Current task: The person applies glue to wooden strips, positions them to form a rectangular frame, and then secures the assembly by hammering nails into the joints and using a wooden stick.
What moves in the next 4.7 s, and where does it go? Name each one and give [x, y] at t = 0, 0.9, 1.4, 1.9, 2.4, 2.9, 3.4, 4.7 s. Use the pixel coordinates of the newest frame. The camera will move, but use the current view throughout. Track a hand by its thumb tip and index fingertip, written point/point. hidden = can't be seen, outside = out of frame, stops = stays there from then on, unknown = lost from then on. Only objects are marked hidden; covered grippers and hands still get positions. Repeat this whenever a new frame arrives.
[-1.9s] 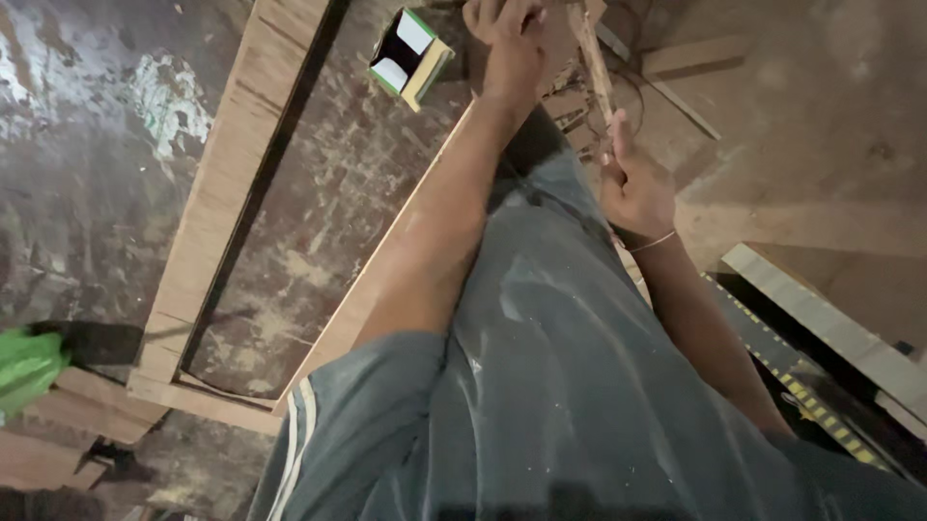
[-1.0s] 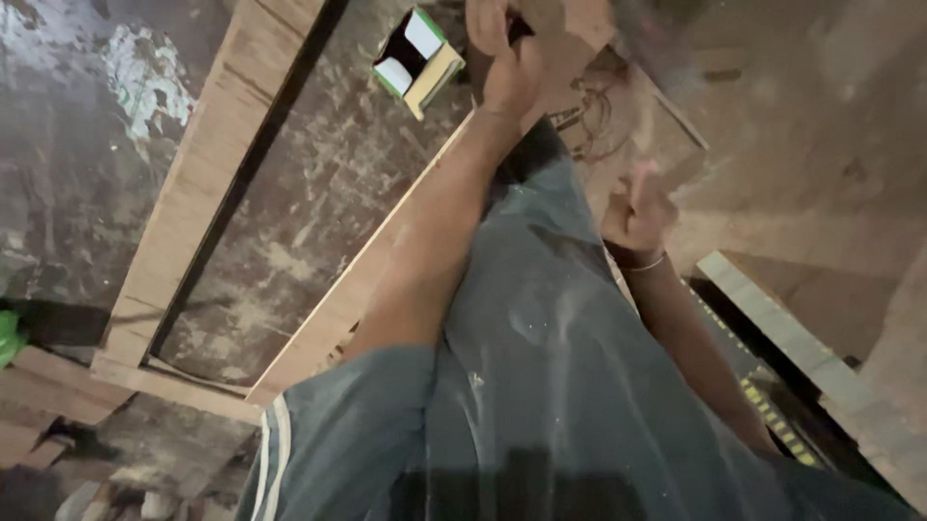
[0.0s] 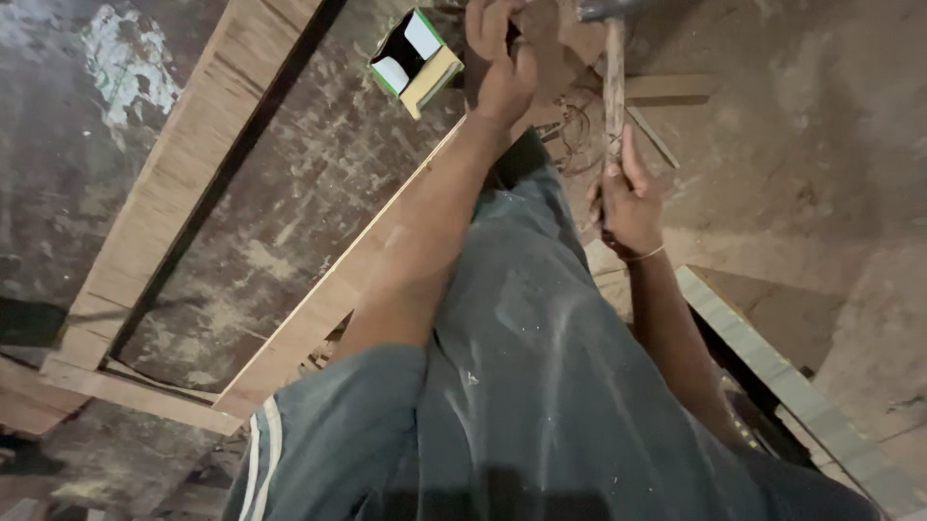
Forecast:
hammer with wooden handle: [614, 90] [583, 88] [583, 75] [578, 78] [594, 95] [575, 67] [594, 99] [588, 110]
left hand: [521, 39]/[521, 5] [563, 87]/outside [563, 67]/[554, 30] unknown
right hand: [607, 168]/[625, 126] [574, 154]/[590, 119] [575, 149]/[589, 107] [577, 154]/[588, 106] [586, 180]/[605, 136] [577, 155]/[586, 116] [600, 180]/[611, 131] [656, 116]/[628, 99]

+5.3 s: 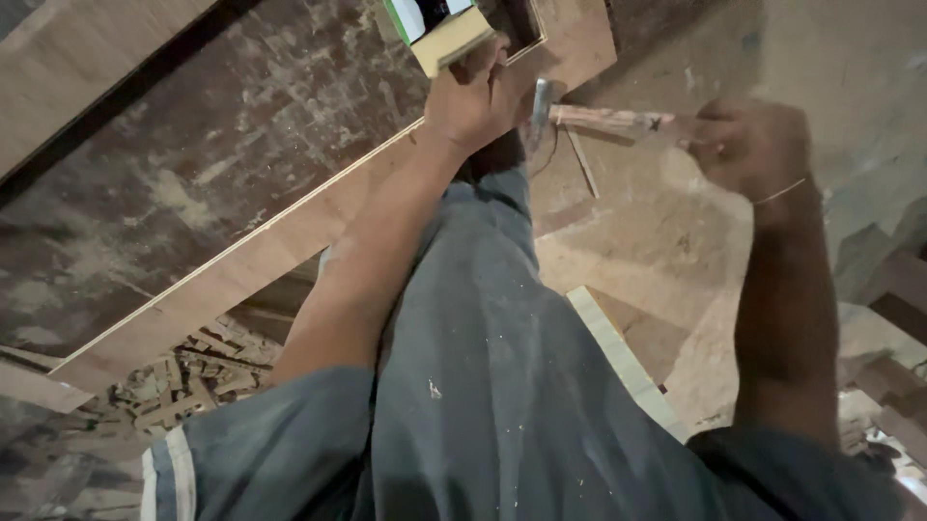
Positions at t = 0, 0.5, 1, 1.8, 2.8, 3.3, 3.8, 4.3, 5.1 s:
hammer with wooden handle: [616, 123] [617, 123] [604, 125] [627, 104] [661, 163] [593, 99] [623, 141] [639, 143] [622, 133]
left hand: [506, 67]/[508, 41] [511, 61]/[505, 46] [501, 57]/[494, 54] [495, 49]/[493, 48] [495, 39]/[491, 36] [492, 40]/[491, 36] [496, 102]/[500, 89] outside [587, 21]/[600, 11]
right hand: [688, 127]/[682, 120] [619, 196]/[616, 167] [643, 171]/[621, 149] [596, 184]/[621, 149] [592, 185]/[613, 174] [579, 178]/[603, 145] [600, 222]/[630, 189] [598, 217]/[633, 183] [594, 214]/[632, 178]

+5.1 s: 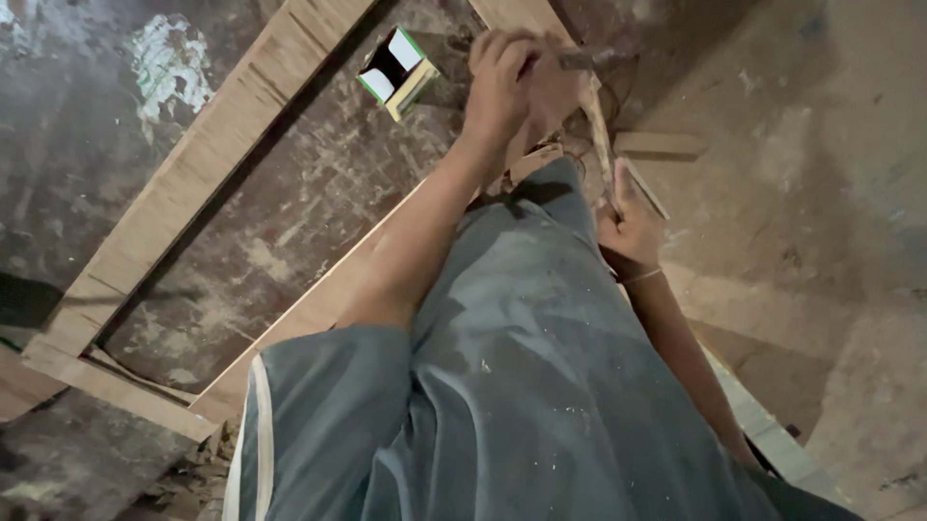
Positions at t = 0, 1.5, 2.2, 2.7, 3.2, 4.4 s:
hammer with wooden handle: [598, 127] [588, 110] [622, 141] [570, 109] [627, 117] [646, 105]
left hand: [531, 59]/[535, 49] [535, 75]/[489, 22] [529, 74]/[493, 26] [529, 76]/[493, 26] [527, 83]/[501, 30] [556, 95]/[553, 34]
right hand: [604, 202]/[622, 160] [606, 179]/[607, 143] [598, 183]/[594, 154] [594, 181]/[595, 155] [607, 185]/[633, 143] [628, 185]/[653, 146]

